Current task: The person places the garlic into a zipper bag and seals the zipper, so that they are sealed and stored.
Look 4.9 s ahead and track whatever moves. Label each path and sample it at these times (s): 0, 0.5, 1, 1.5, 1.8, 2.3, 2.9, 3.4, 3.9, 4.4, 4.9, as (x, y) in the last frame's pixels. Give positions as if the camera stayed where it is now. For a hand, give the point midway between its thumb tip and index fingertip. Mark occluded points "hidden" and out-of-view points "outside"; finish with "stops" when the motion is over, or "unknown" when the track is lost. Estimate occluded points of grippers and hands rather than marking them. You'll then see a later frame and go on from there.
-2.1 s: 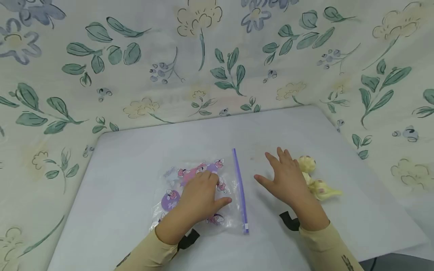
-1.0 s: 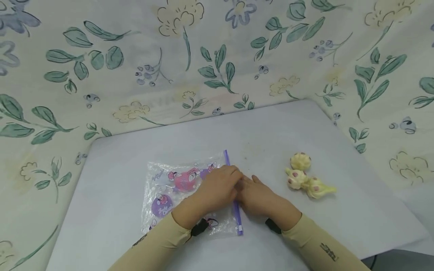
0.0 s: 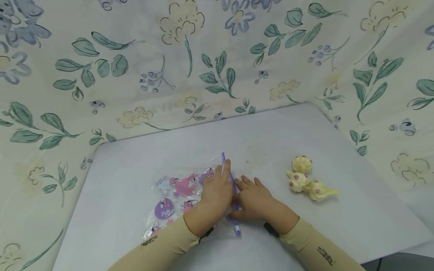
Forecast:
clear printed zipper bag with purple seal: (193, 199) (194, 198) (195, 196) (192, 201) (190, 200) (192, 194) (194, 193) (194, 189) (194, 187) stops
left hand: (218, 188) (221, 191) (220, 201) (197, 198) (193, 203) (195, 198) (200, 201) (195, 203) (193, 191) (186, 192) (186, 202)
right hand: (219, 207) (220, 202) (223, 203) (219, 202) (219, 200) (222, 200) (217, 194) (215, 179) (217, 182) (218, 182) unknown

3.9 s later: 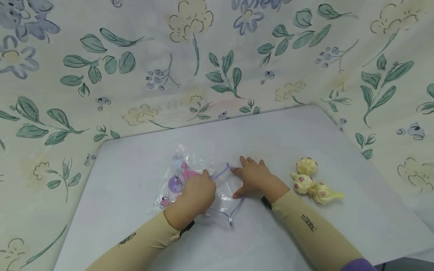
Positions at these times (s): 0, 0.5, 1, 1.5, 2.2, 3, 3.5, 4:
garlic bulb with purple spots: (321, 193) (321, 193) (321, 193) (321, 193) (321, 193) (321, 194) (323, 190) (338, 179)
left hand: (197, 190) (190, 191) (190, 201) stops

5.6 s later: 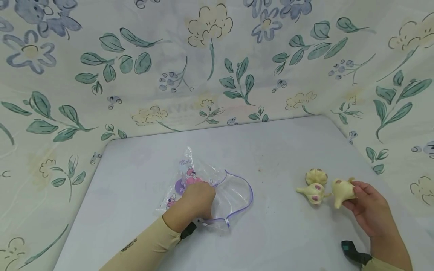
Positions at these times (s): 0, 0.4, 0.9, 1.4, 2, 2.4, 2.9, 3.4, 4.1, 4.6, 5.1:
garlic bulb with purple spots: (343, 190) (335, 191) (313, 186) (296, 195) (285, 193) (283, 190) (273, 192) (262, 192) (248, 189) (242, 194) (240, 196)
right hand: (338, 185) (331, 181) (307, 182) (287, 186) (279, 187) (278, 186) (271, 190) (259, 191) (246, 189) (240, 192) (236, 198)

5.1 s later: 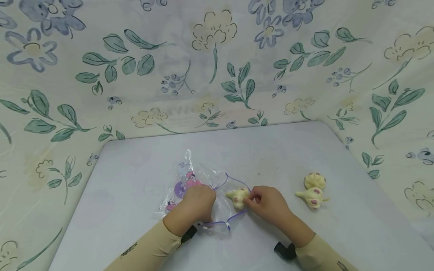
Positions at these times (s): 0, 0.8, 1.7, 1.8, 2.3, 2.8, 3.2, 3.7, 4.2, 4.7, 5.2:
garlic bulb with purple spots: (241, 199) (233, 190) (227, 184) (227, 184) (225, 183) (225, 183) (226, 184) stops
right hand: (237, 201) (229, 192) (223, 184) (223, 184) (225, 183) (226, 184) (226, 189) (253, 171) (295, 159) (312, 160) (303, 165)

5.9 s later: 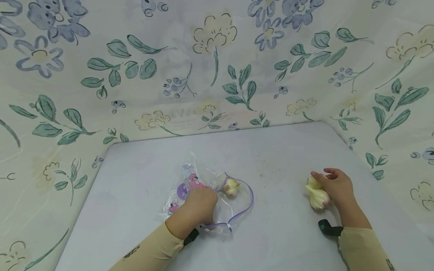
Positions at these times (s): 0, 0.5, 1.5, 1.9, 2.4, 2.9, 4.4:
garlic bulb with purple spots: (315, 183) (323, 180) (334, 170) (334, 166) (319, 167) (294, 173) (252, 191)
garlic bulb with purple spots: (319, 198) (312, 191) (301, 200) stops
right hand: (306, 171) (310, 170) (316, 167) (322, 158) (302, 164) (281, 168) (241, 188)

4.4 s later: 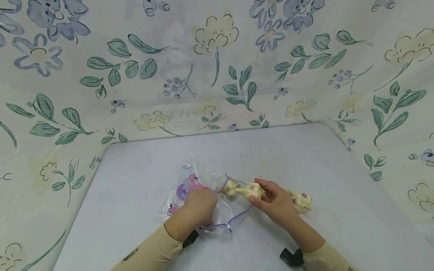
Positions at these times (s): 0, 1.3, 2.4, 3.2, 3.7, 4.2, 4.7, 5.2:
garlic bulb with purple spots: (254, 192) (243, 205) (231, 205) (225, 196) (225, 195) (226, 197) stops
right hand: (241, 189) (229, 204) (224, 211) (220, 199) (220, 200) (222, 203) (260, 173) (287, 175)

